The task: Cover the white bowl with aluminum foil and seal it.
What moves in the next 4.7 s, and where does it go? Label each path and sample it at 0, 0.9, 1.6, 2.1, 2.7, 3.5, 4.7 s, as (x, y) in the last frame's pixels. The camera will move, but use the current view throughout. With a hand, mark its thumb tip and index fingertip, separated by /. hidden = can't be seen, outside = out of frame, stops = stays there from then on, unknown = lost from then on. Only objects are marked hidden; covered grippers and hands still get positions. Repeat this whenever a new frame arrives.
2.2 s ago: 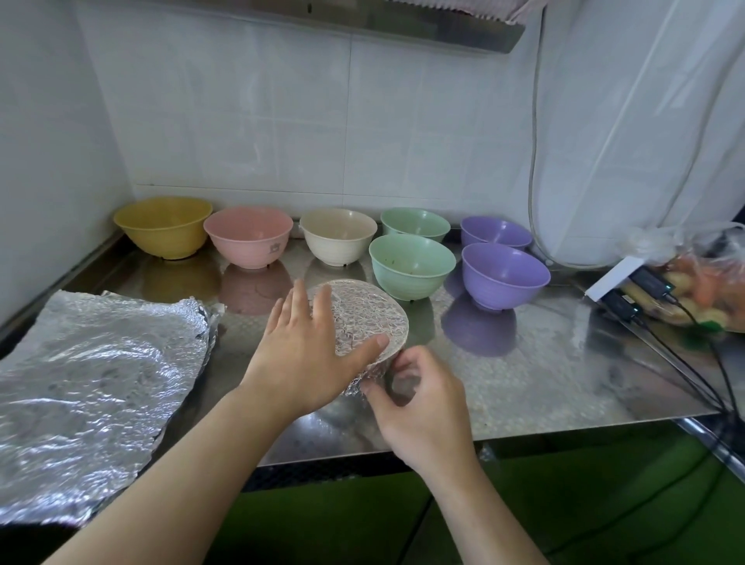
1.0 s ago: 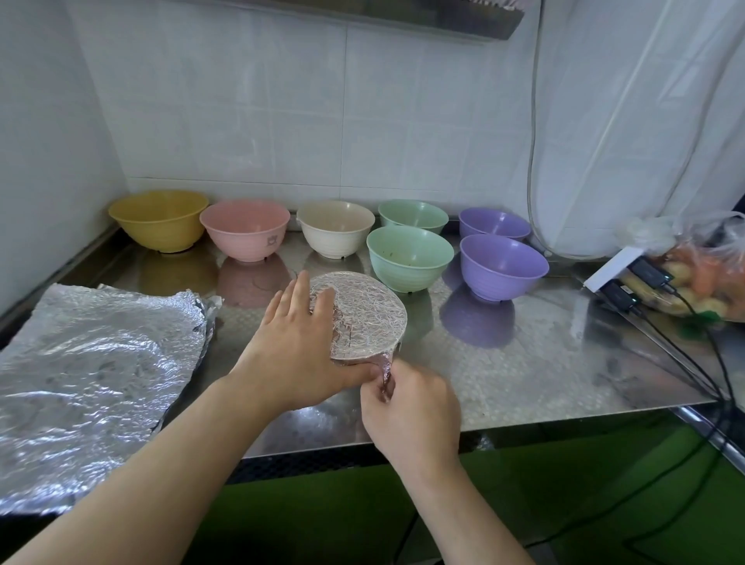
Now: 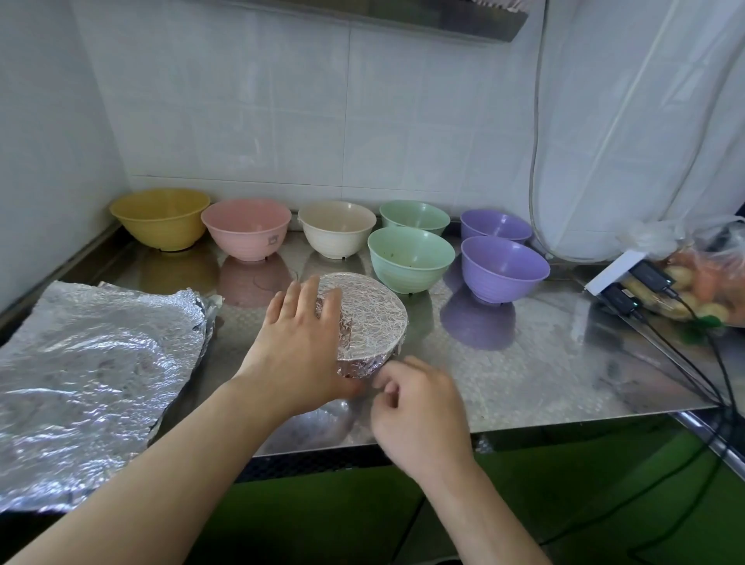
white bowl: (359, 338) (358, 339) (350, 337) (340, 336) (333, 339) stops
crimped aluminum foil cover: (357, 316) (356, 316) (349, 314) (340, 312) (332, 314) stops
left hand: (376, 383)/(335, 283) (369, 387)/(340, 279) (377, 380)/(321, 274) (343, 375)/(282, 274) (344, 375)/(268, 278) (358, 368)/(272, 277) (355, 374)/(273, 286)
right hand: (391, 397)/(381, 394) (383, 358)/(388, 356) (386, 344)/(397, 341) (400, 299)/(385, 312) (396, 290)/(378, 302) (371, 360)/(390, 302) (384, 357)/(382, 367)

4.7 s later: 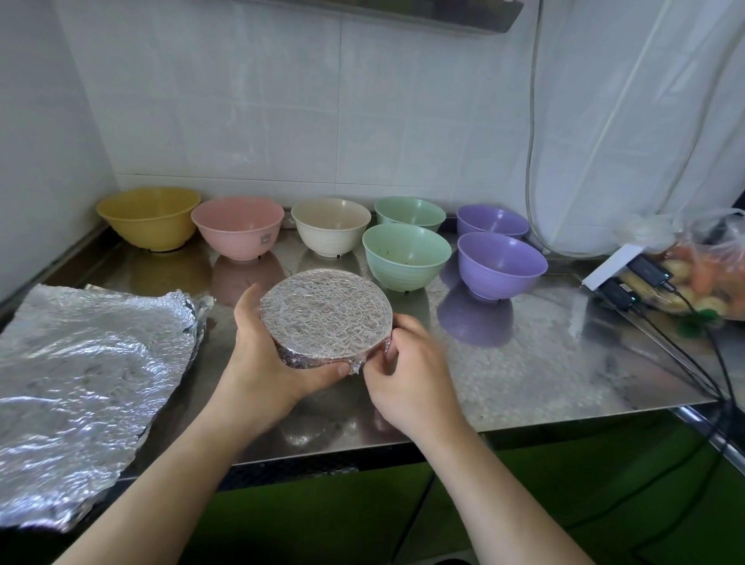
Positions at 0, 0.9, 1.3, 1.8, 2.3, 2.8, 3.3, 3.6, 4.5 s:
white bowl: (327, 338) (325, 336) (325, 334) (332, 336) (344, 328) (348, 325) (352, 327) (351, 328) (346, 339)
crimped aluminum foil cover: (326, 313) (324, 311) (325, 308) (331, 309) (344, 305) (349, 306) (351, 307) (350, 308) (345, 308)
left hand: (350, 377)/(264, 286) (355, 374)/(260, 281) (344, 375)/(260, 280) (341, 380)/(268, 282) (396, 330)/(314, 251) (395, 341)/(318, 260) (387, 351)/(333, 265) (385, 351)/(332, 266) (370, 309)/(322, 252)
right hand: (380, 358)/(378, 368) (362, 400)/(357, 360) (408, 311)/(397, 307) (397, 316)/(387, 298) (368, 372)/(372, 338) (400, 363)/(403, 331) (393, 362)/(393, 341) (389, 365)/(376, 347) (420, 298)/(404, 301)

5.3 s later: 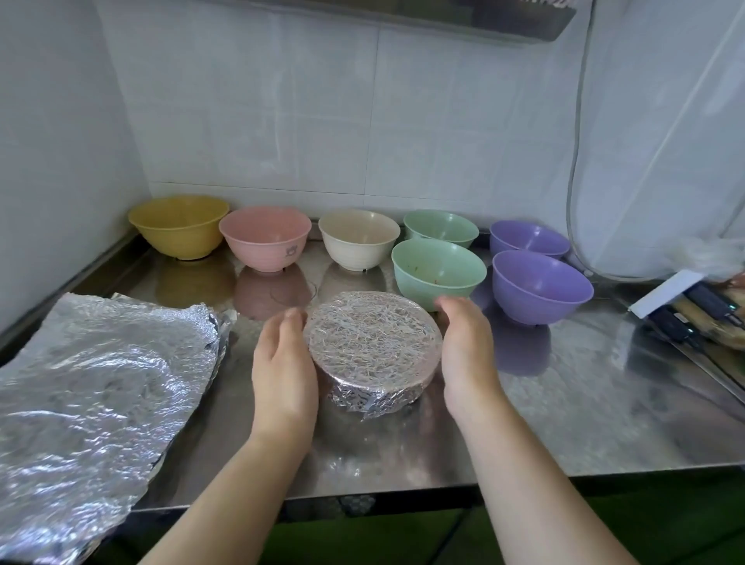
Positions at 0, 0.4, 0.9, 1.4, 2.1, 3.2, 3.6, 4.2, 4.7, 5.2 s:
left hand: (290, 311)/(310, 302) (316, 321)/(321, 299) (349, 316)/(325, 291) (415, 394)/(321, 292) (406, 411)/(329, 294) (402, 410)/(314, 295) (380, 406)/(308, 290) (378, 410)/(309, 296) (389, 412)/(312, 294) (404, 416)/(319, 296)
right hand: (441, 295)/(422, 302) (425, 301)/(400, 304) (376, 281)/(364, 284) (403, 361)/(420, 293) (402, 407)/(437, 301) (431, 393)/(448, 302) (438, 396)/(452, 306) (438, 390)/(449, 312) (419, 387)/(437, 321) (392, 402)/(428, 308)

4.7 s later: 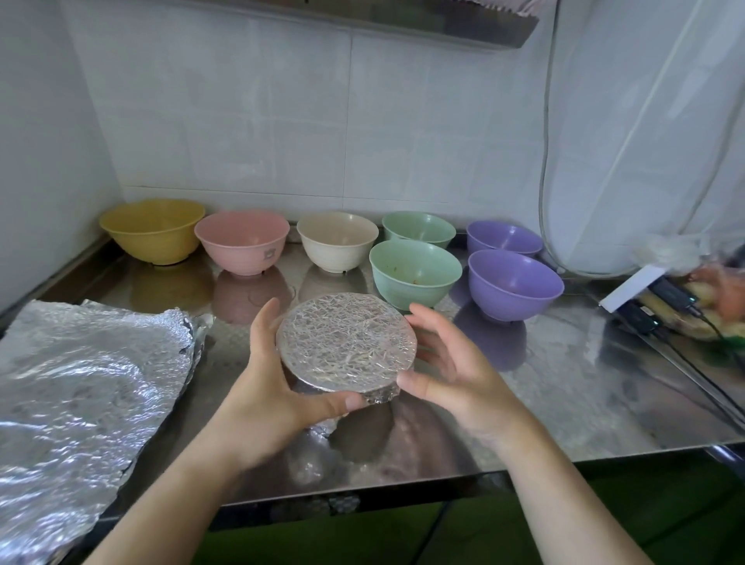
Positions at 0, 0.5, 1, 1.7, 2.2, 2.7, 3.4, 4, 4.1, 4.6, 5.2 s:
left hand: (363, 409)/(286, 295) (377, 413)/(293, 297) (386, 417)/(295, 280) (386, 407)/(299, 297) (388, 413)/(297, 297) (386, 415)/(289, 306) (368, 450)/(308, 321) (292, 326)/(300, 308) (278, 317)/(308, 313) (292, 338)/(296, 309) (294, 338)/(307, 330)
right hand: (394, 385)/(412, 319) (367, 400)/(403, 307) (394, 289)/(385, 271) (410, 299)/(383, 297) (432, 303)/(398, 302) (415, 309)/(386, 308) (414, 301)/(389, 305) (418, 314)/(394, 312) (424, 312)/(397, 315) (423, 321)/(391, 311) (414, 327)/(391, 317)

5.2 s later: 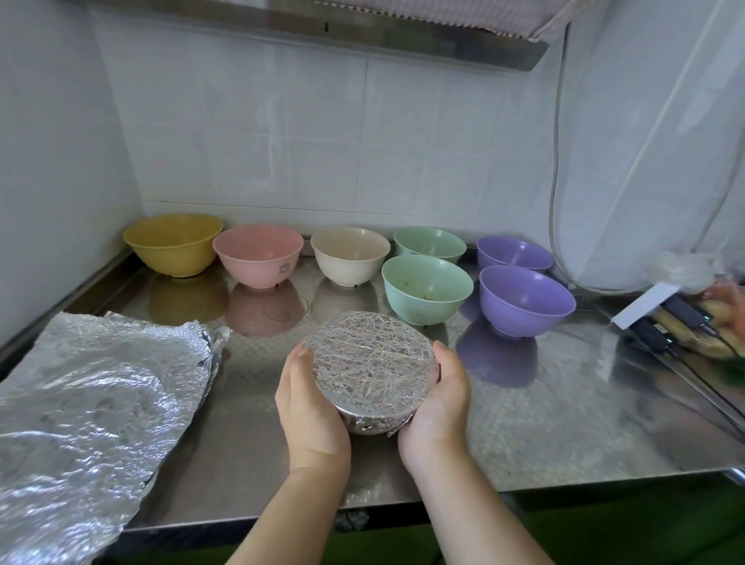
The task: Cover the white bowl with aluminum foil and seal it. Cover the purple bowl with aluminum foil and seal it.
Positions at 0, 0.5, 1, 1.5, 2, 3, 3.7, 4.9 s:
white bowl: (371, 394) (373, 393) (372, 395) (385, 395) (560, 412) (619, 383) stops
crimped aluminum foil cover: (371, 363) (373, 368) (371, 366) (382, 361) (561, 367) (629, 345) stops
purple bowl with chopped red pieces: (525, 301) (525, 301) (525, 301) (525, 301) (525, 301) (534, 296) (527, 268) (280, 407)
aluminum foil sheet: (92, 422) (92, 422) (92, 422) (92, 422) (92, 422) (92, 422) (92, 422) outside
left hand: (310, 353)/(324, 345) (306, 344)/(320, 322) (303, 351)/(323, 326) (319, 357)/(341, 368) (522, 361)/(517, 355) (520, 296)/(508, 315) (481, 299)/(502, 306) (157, 440)/(144, 398)
right hand: (427, 343)/(405, 333) (431, 327)/(398, 325) (440, 336)/(404, 333) (448, 347)/(435, 347) (640, 373)/(639, 377) (684, 337)/(714, 328) (592, 295)/(597, 269) (228, 419)/(214, 400)

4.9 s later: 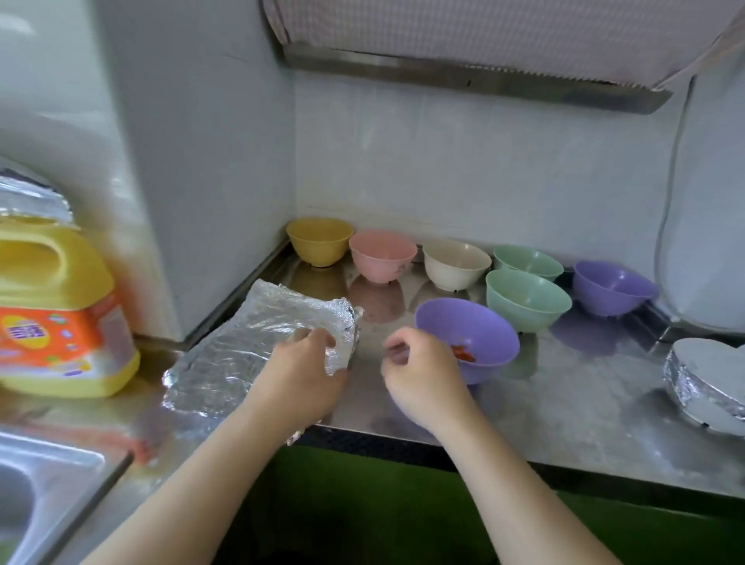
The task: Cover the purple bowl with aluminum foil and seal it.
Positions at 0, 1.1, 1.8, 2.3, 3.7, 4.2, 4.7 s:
aluminum foil sheet: (262, 353) (291, 344) (444, 326) (415, 297) (476, 358) (480, 363) (480, 366)
left hand: (346, 366)/(333, 340) (405, 402)/(394, 366) (384, 301)/(384, 319) (368, 268)/(364, 285) (426, 335)/(420, 349) (405, 327)/(409, 348) (403, 318)/(403, 344)
right hand: (390, 362)/(380, 348) (372, 339)/(383, 341) (499, 315)/(495, 331) (465, 305)/(453, 304) (520, 352)/(522, 366) (534, 351)/(538, 372) (542, 351)/(546, 375)

